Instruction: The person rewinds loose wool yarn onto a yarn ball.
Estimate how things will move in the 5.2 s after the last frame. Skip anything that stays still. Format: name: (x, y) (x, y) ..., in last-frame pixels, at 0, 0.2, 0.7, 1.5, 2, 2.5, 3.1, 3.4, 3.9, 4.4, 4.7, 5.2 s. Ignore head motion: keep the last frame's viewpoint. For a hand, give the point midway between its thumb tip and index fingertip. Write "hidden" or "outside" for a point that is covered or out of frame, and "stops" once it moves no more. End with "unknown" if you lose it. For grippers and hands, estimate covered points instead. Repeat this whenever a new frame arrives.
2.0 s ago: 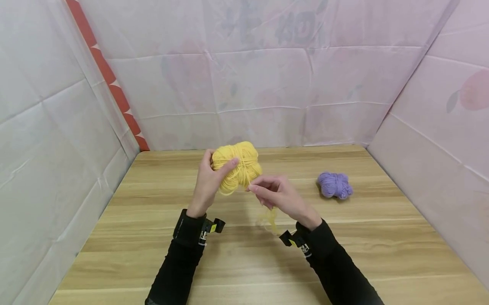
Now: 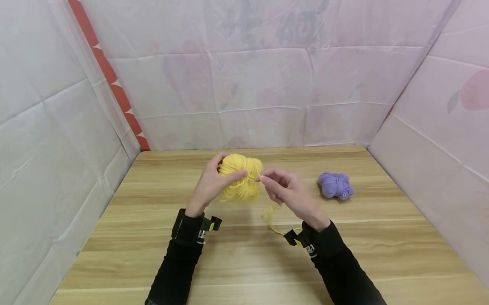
yellow yarn ball: (240, 177) (238, 172) (236, 164) (250, 192) (248, 197) (245, 180) (240, 171) (239, 168) (241, 168) (251, 187) (249, 205) (244, 183)
left hand: (248, 167) (243, 162) (235, 156) (256, 175) (262, 185) (255, 169) (243, 159) (239, 158) (238, 157) (255, 173) (263, 192) (252, 171)
right hand: (268, 183) (261, 189) (252, 197) (275, 199) (285, 182) (275, 181) (262, 193) (258, 197) (254, 199) (274, 199) (280, 190) (276, 182)

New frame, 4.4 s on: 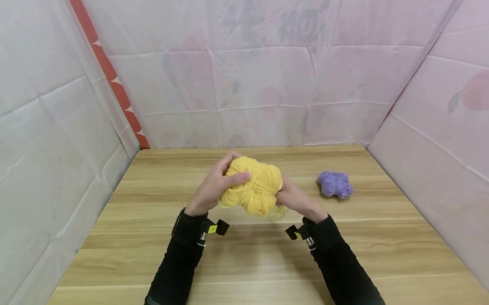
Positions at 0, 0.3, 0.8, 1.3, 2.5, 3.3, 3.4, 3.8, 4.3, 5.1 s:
yellow yarn ball: (251, 186) (250, 204) (244, 181) (200, 150) (231, 154) (259, 195) (259, 195) (252, 191) (246, 176) (239, 163)
left hand: (256, 172) (264, 190) (252, 169) (192, 142) (227, 148) (268, 180) (268, 181) (264, 179) (252, 164) (234, 153)
right hand: (275, 198) (281, 189) (277, 181) (280, 206) (256, 197) (280, 185) (281, 182) (288, 175) (278, 179) (254, 196)

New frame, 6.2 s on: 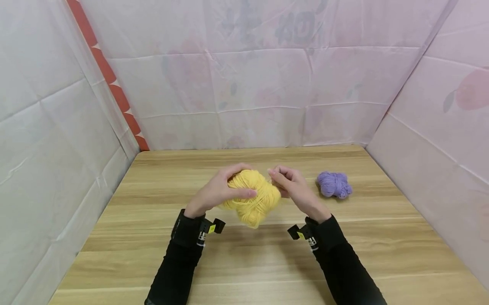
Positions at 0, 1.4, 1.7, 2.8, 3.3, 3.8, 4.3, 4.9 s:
yellow yarn ball: (252, 197) (200, 150) (192, 148) (222, 155) (225, 154) (229, 157) (251, 186) hidden
left hand: (265, 185) (189, 143) (180, 143) (217, 147) (219, 147) (221, 148) (255, 170) unknown
right hand: (281, 179) (264, 218) (273, 224) (253, 183) (249, 205) (255, 201) (274, 187) unknown

